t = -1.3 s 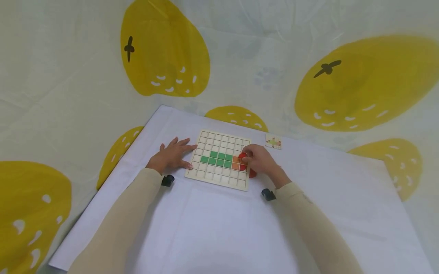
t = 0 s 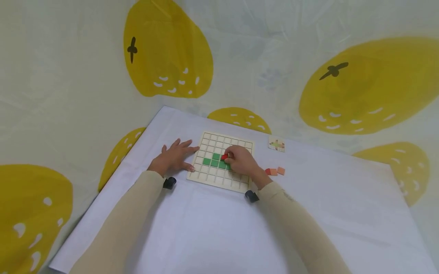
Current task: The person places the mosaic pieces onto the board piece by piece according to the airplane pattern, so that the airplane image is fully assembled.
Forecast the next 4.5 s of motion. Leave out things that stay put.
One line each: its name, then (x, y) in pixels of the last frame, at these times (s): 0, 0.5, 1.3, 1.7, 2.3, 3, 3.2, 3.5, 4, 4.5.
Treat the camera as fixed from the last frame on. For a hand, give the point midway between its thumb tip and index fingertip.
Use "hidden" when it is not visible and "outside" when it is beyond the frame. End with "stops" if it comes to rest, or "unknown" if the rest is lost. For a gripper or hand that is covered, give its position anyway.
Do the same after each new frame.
red quarter-circle mosaic piece: (224, 158) (219, 157) (213, 155) stops
right hand: (229, 158) (223, 158) (216, 156) (213, 157) (212, 157) (217, 157) (225, 159) (243, 163) (270, 170) (274, 174)

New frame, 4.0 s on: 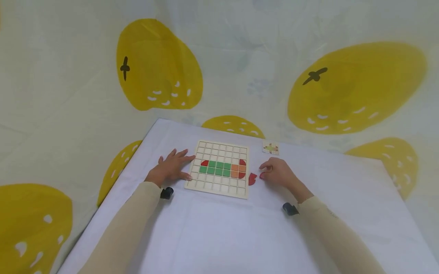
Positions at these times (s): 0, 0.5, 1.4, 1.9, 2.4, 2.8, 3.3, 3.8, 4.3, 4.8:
red quarter-circle mosaic piece: (262, 176) (263, 175) (263, 174) (262, 174) (261, 173) (256, 173) (248, 172) (238, 172) (232, 171) (223, 170)
right hand: (264, 173) (268, 176) (269, 177) (268, 177) (268, 175) (263, 175) (253, 174) (244, 173) (237, 172) (229, 171)

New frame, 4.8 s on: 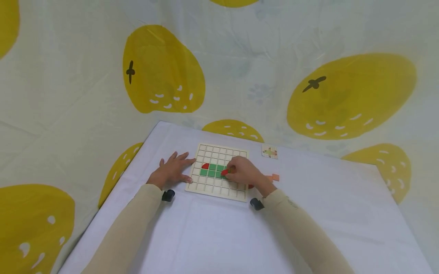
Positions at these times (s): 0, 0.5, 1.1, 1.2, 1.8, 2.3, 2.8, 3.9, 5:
red quarter-circle mosaic piece: (224, 173) (218, 173) (210, 172) (209, 171) (202, 170) (198, 171) stops
right hand: (230, 174) (223, 175) (216, 173) (214, 173) (208, 172) (204, 172) (202, 173) (219, 171) (273, 176)

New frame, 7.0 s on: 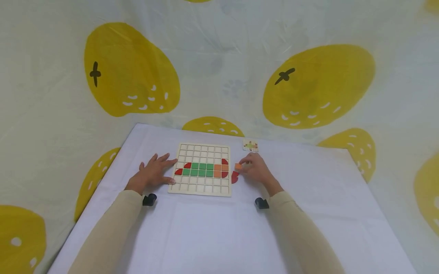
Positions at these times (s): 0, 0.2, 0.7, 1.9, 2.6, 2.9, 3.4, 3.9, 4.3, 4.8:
orange square mosaic piece: (238, 167) (234, 166) (228, 165) (216, 163) (210, 161) (208, 160) (205, 160) stops
right hand: (243, 167) (238, 167) (232, 165) (220, 163) (215, 162) (212, 161) stops

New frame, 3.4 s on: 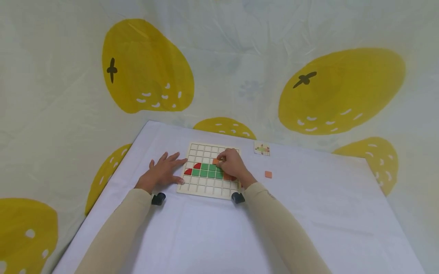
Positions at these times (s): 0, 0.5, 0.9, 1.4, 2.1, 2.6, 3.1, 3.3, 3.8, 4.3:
right hand: (220, 162) (218, 162) (217, 162) (220, 161) (248, 175) (250, 178) (251, 169) (252, 172) (251, 174) (248, 171)

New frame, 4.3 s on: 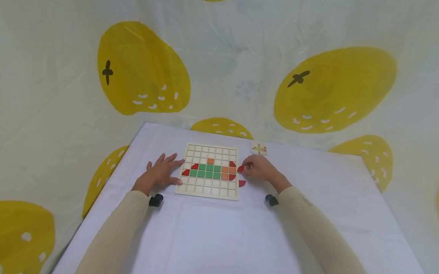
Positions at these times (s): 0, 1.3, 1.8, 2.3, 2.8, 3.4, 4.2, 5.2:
red quarter-circle mosaic piece: (241, 169) (225, 162) (220, 159) (217, 157) (213, 155) stops
right hand: (245, 170) (230, 163) (225, 161) (222, 158) (219, 156) (216, 155) (220, 157) (270, 173)

